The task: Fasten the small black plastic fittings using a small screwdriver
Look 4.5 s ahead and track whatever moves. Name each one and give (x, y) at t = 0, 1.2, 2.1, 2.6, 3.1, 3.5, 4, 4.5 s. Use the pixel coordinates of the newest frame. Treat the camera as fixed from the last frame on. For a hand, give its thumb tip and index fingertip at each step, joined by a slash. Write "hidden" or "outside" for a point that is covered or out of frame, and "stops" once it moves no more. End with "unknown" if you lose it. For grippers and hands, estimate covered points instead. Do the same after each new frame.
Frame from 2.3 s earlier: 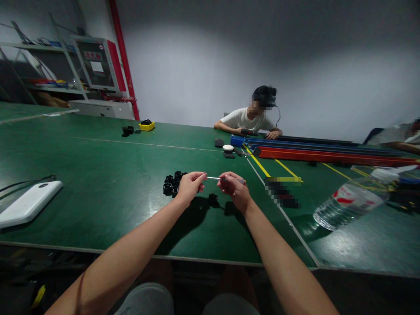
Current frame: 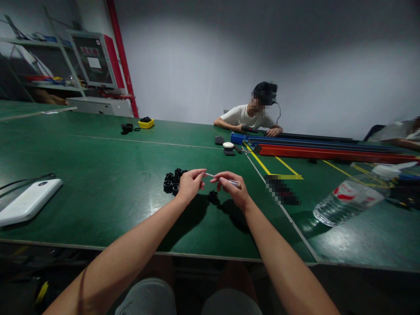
small silver screwdriver: (224, 179) (224, 179) (224, 180) (228, 178) (229, 178) (233, 179) (235, 182) (229, 187)
small black plastic fitting: (213, 197) (213, 197) (213, 197) (213, 197) (211, 194) (209, 187) stops
left hand: (206, 173)/(207, 170) (205, 173)/(207, 169) (206, 175)/(209, 171) (214, 183)/(215, 181) (214, 200)/(215, 193) (211, 192)/(214, 182) (209, 190)/(213, 178) (210, 190)/(212, 177)
right hand: (219, 179)/(215, 179) (219, 179)/(216, 179) (219, 178)/(216, 179) (221, 177)/(219, 178) (222, 176)/(220, 178) (226, 173)/(225, 180) (228, 175)/(227, 184) (220, 181)/(221, 189)

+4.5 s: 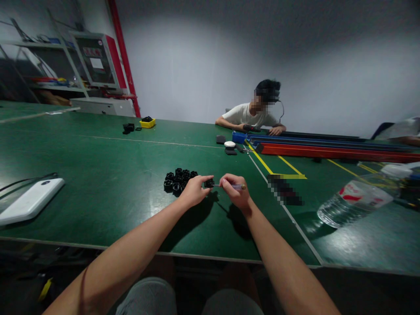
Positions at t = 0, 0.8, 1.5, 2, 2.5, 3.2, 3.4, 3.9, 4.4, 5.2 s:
small silver screwdriver: (230, 186) (228, 187) (228, 187) (228, 186) (228, 186) (228, 186) (229, 185) (238, 177) stops
small black plastic fitting: (209, 184) (209, 185) (209, 185) (209, 186) (209, 185) (209, 185) (208, 184) (197, 174) (199, 188) (198, 188)
left hand: (211, 189)/(213, 177) (211, 190)/(215, 179) (212, 190)/(215, 179) (212, 190)/(215, 179) (211, 191)/(215, 180) (212, 190)/(216, 181) (210, 189)/(213, 180) (201, 176)/(200, 171) (202, 194)/(203, 187) (198, 191)/(200, 188)
right hand: (221, 181)/(221, 189) (218, 182)/(218, 189) (219, 181)/(219, 189) (218, 182)/(218, 189) (219, 181)/(218, 189) (218, 181)/(217, 189) (219, 180)/(219, 187) (235, 170)/(232, 177) stops

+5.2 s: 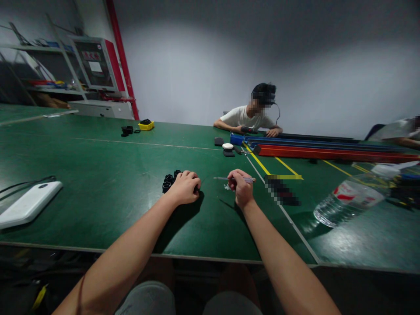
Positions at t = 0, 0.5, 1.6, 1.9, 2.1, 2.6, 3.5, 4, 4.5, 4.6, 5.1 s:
small black plastic fitting: hidden hidden hidden hidden hidden hidden hidden (196, 179) (211, 196) (213, 198) (213, 199)
left hand: (197, 193)/(199, 190) (200, 180)/(197, 177) (187, 176)/(186, 168) (186, 174)/(184, 168) (185, 173)/(183, 166) (186, 175)/(184, 168) (183, 172)/(185, 163) (197, 176)/(207, 171) (209, 201)/(227, 185) (209, 203)/(228, 187) (214, 204)/(224, 188)

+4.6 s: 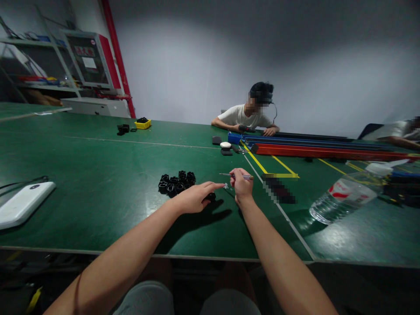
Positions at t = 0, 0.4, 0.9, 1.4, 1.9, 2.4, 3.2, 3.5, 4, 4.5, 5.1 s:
small silver screwdriver: (237, 176) (237, 174) (237, 180) (236, 182) (234, 180) (232, 181) (232, 181) (232, 181) (225, 177) stops
left hand: (207, 202)/(226, 186) (212, 203)/(222, 187) (211, 202)/(223, 189) (211, 202)/(223, 188) (211, 203)/(223, 189) (212, 202)/(223, 188) (215, 193)/(218, 185) (213, 191)/(217, 184) (210, 189)/(215, 183) (213, 186)/(214, 187) (211, 184)/(212, 186)
right hand: (233, 171)/(231, 174) (229, 167)/(228, 174) (230, 177)/(231, 181) (232, 188)/(232, 185) (231, 186)/(231, 182) (228, 185)/(228, 182) (228, 186)/(229, 183) (229, 186)/(229, 182) (214, 182)/(221, 179) (213, 185)/(222, 182) (213, 182)/(221, 182)

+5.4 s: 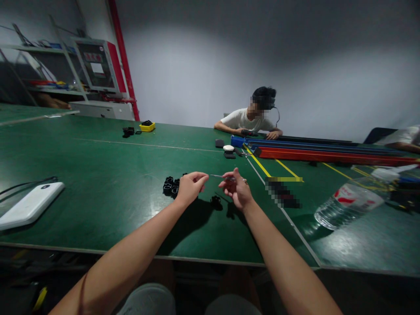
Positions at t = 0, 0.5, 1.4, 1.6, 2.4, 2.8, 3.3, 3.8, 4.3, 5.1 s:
small silver screwdriver: (228, 178) (227, 178) (224, 181) (224, 181) (224, 181) (224, 181) (227, 179) (231, 178) (233, 179) (228, 187)
small black plastic fitting: (216, 202) (216, 202) (216, 202) (216, 202) (216, 202) (216, 202) (216, 202) (214, 201) (206, 185) (205, 183)
left hand: (209, 177)/(208, 178) (206, 172)/(204, 173) (206, 175)/(206, 172) (205, 175)/(206, 172) (204, 174)/(205, 170) (203, 176)/(207, 171) (205, 176)/(209, 172) (218, 210)/(217, 199) (206, 190)/(211, 180) (208, 188)/(212, 179)
right hand: (234, 167)/(225, 177) (227, 176)/(224, 177) (220, 181)/(217, 180) (219, 181)/(216, 179) (219, 182)/(216, 179) (217, 182)/(216, 180) (221, 178)/(220, 178) (225, 175)/(225, 175) (229, 176)/(228, 179) (221, 183)/(220, 188)

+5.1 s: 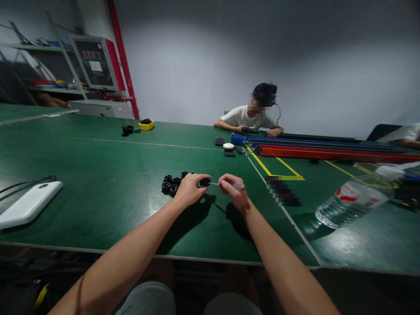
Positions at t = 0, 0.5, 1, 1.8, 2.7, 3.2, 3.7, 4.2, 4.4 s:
small silver screwdriver: (227, 186) (227, 187) (226, 188) (226, 187) (232, 179) (236, 176) stops
small black plastic fitting: (204, 182) (205, 185) (205, 185) (205, 184) (197, 177) (201, 189) (199, 189) stops
left hand: (207, 186)/(211, 178) (206, 189)/(212, 180) (206, 189)/(212, 181) (206, 189)/(211, 181) (203, 180)/(202, 174) (206, 195)/(207, 188) (200, 193)/(203, 187) (198, 193)/(200, 188) (198, 193)/(199, 188)
right hand: (220, 181)/(219, 187) (217, 184)/(216, 189) (216, 185)/(215, 189) (216, 184)/(215, 189) (229, 174)/(227, 179) (235, 171)/(233, 175) stops

